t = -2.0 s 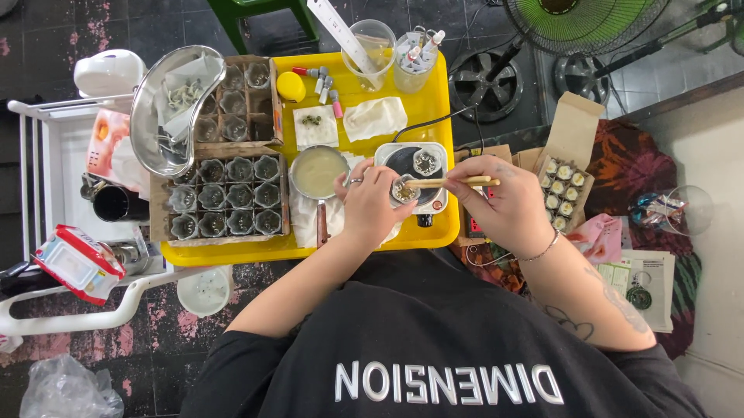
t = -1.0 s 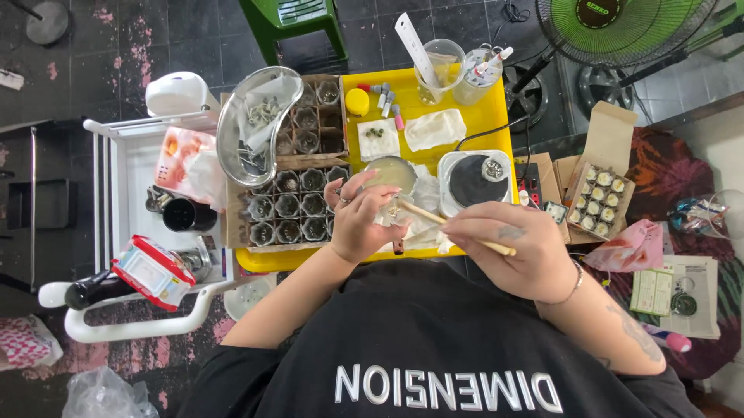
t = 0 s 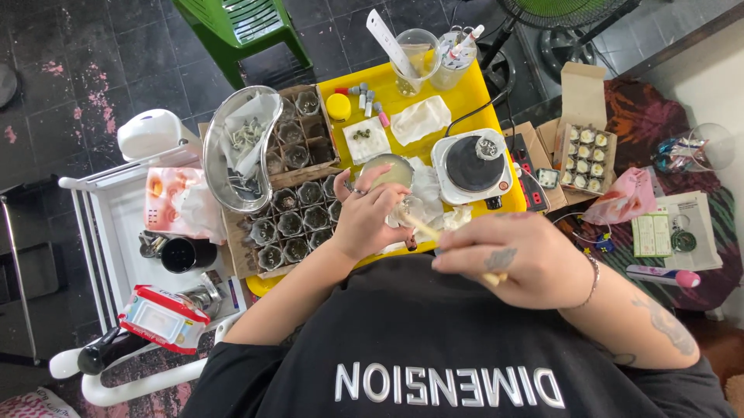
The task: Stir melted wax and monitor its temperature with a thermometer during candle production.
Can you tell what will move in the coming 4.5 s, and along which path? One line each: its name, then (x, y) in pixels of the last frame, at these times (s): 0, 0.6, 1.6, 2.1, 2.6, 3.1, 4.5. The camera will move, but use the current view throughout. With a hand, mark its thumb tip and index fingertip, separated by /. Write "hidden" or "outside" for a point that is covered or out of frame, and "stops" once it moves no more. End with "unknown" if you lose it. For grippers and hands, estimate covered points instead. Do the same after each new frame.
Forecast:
pair of wooden chopsticks: (449, 245) (460, 250) (484, 238) (503, 195) (504, 189) (500, 205) (507, 211)
small faceted glass candle holder: (402, 212) (408, 215) (407, 215) (408, 220) (404, 219) (401, 224) (415, 194)
left hand: (411, 228)/(398, 204) (417, 237)/(400, 206) (421, 228)/(403, 202) (416, 243)/(407, 211) (416, 241)/(401, 210) (416, 246)/(404, 214) (427, 202)/(406, 194)
right hand: (465, 266)/(444, 264) (485, 273)/(458, 277) (509, 251)/(491, 257) (517, 195)/(520, 195) (520, 186)/(520, 185) (517, 204)/(520, 202) (524, 218)/(526, 211)

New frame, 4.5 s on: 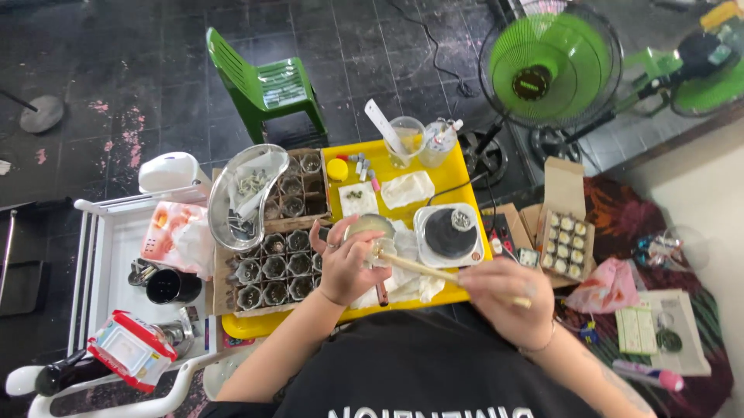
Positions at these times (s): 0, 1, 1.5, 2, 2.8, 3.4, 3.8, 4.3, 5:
pair of wooden chopsticks: (453, 279) (439, 280) (442, 264) (443, 233) (447, 240) (425, 232) (423, 239) stops
small faceted glass candle holder: (379, 252) (381, 254) (380, 255) (369, 225) (370, 222) (363, 227) stops
left hand: (390, 262)/(370, 251) (392, 267)/(371, 255) (389, 264)/(372, 252) (363, 251)/(369, 223) (354, 222)/(355, 211) (360, 227)/(369, 218) (353, 236)/(360, 226) (357, 242)/(364, 227) (360, 246)/(359, 220)
right hand: (470, 288)/(469, 281) (453, 291)/(447, 287) (457, 271)/(455, 268) (468, 234)/(465, 229) (470, 240)/(467, 234) (444, 230)/(441, 219) (440, 236)/(438, 230) (426, 242)/(424, 237) (430, 240)/(428, 237)

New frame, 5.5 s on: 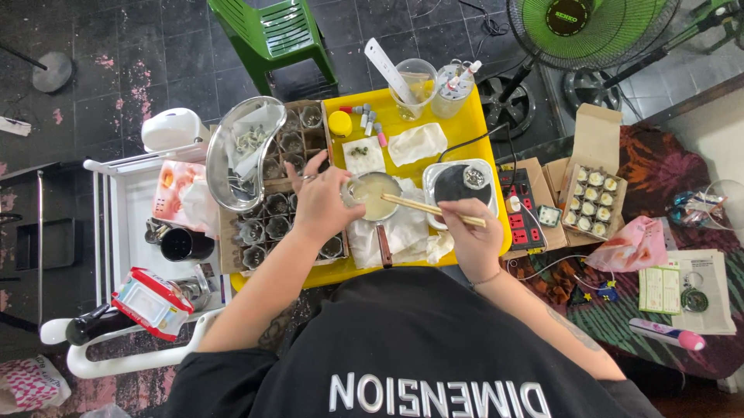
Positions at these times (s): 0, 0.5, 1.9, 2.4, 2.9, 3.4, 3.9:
pair of wooden chopsticks: (434, 210) (438, 231) (638, 208) (605, 202) (515, 218) (461, 216) (441, 216)
small faceted glass candle holder: (349, 195) (311, 150) (318, 144) stops
small faceted glass candle holder: (475, 176) (475, 176) (487, 187) (477, 191) (430, 205) (386, 221) (372, 231)
left hand: (364, 208)/(348, 179) (322, 143)/(299, 131) (493, 205)/(475, 174) (481, 207)/(467, 184) (438, 217)/(428, 193) (407, 237)/(390, 210) (388, 247)/(375, 222)
right hand: (445, 212)/(442, 207) (451, 242)/(450, 235) (689, 215)/(697, 209) (653, 203)/(657, 196) (520, 225)/(520, 217) (477, 221)/(473, 216) (453, 215)/(447, 214)

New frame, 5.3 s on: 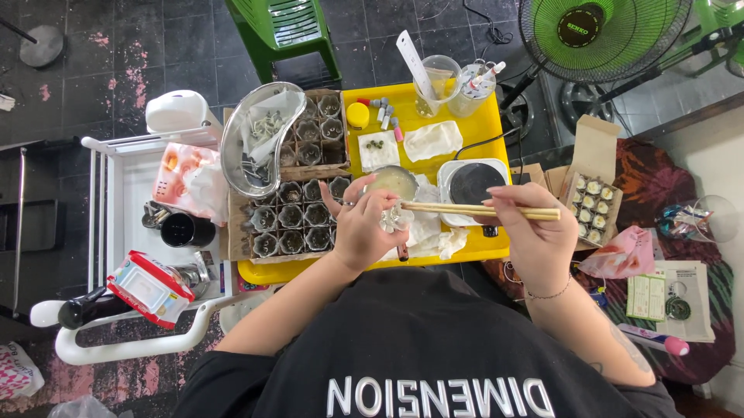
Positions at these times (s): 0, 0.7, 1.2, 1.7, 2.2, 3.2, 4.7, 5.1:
pair of wooden chopsticks: (478, 210) (483, 206) (490, 205) (447, 215) (476, 211) (476, 206) (456, 210) (452, 213)
small faceted glass candle holder: (393, 217) (396, 210) (391, 203) (388, 195) (389, 193) (391, 194) (380, 202) (384, 193)
left hand: (405, 225)/(391, 207) (405, 219)/(392, 203) (398, 214)/(384, 190) (399, 208)/(384, 186) (398, 211)/(387, 187) (398, 210)/(392, 192) (376, 224)/(386, 195) (374, 212)/(389, 177)
right hand: (501, 201)/(495, 195) (510, 196)/(504, 193) (512, 204)/(512, 205) (452, 224)/(450, 220) (498, 211)/(496, 210) (498, 203)/(491, 202) (474, 220)/(473, 218) (460, 230)/(456, 227)

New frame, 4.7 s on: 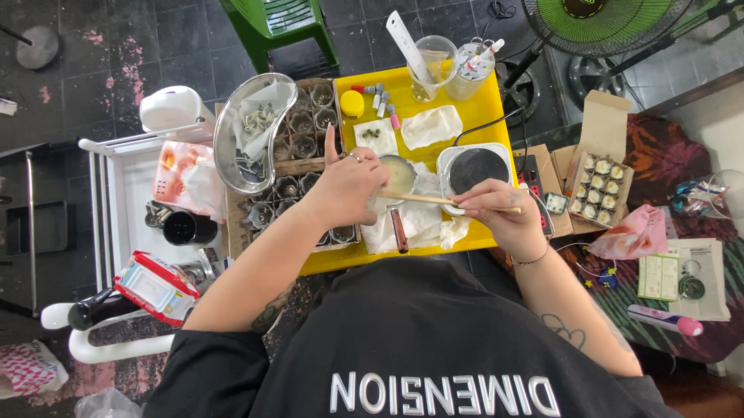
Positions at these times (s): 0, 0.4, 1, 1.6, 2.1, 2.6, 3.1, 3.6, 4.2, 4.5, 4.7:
pair of wooden chopsticks: (449, 202) (444, 205) (455, 196) (442, 183) (450, 175) (452, 180) (439, 185) (449, 180) (448, 181) (448, 190) (451, 194)
small faceted glass candle holder: (373, 196) (377, 187) stops
left hand: (370, 218)/(378, 189) (368, 207)/(382, 171) (381, 204)/(384, 172) (379, 201)/(378, 170) (383, 199)/(377, 170) (384, 200)/(377, 171) (383, 199)/(378, 171) (382, 206)/(375, 176) (381, 207)/(377, 176) (383, 208)/(378, 176) (387, 203)/(381, 174)
right hand: (467, 212)/(465, 209) (453, 222)/(448, 219) (463, 204)/(458, 198) (454, 182)/(449, 175) (467, 165)/(464, 157) (468, 174)/(463, 170) (452, 186)/(446, 178) (462, 181)/(459, 175) (460, 181)/(458, 176) (461, 190)/(458, 184) (464, 194)/(462, 188)

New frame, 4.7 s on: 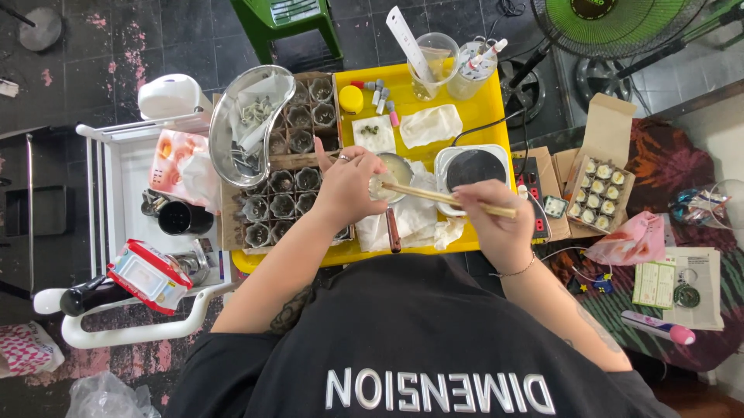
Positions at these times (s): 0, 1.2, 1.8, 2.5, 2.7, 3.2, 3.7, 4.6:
pair of wooden chopsticks: (449, 199) (453, 199) (466, 189) (452, 187) (458, 186) (451, 190) (445, 198) (445, 197)
small faceted glass candle holder: (380, 186) (385, 178) (386, 178) (388, 176) (392, 173) (378, 169) stops
left hand: (385, 204)/(380, 174) (387, 187)/(384, 172) (384, 188)/(380, 169) (384, 164)/(385, 167) (392, 158)/(390, 162) (379, 151)/(380, 159) (382, 159)/(383, 163) (379, 162)/(385, 161)
right hand: (463, 199)/(460, 193) (467, 204)/(463, 203) (481, 191)/(476, 188) (460, 185)/(456, 183) (468, 183)/(465, 182) (469, 191)/(467, 191) (452, 200)/(449, 198) (455, 200)/(448, 196)

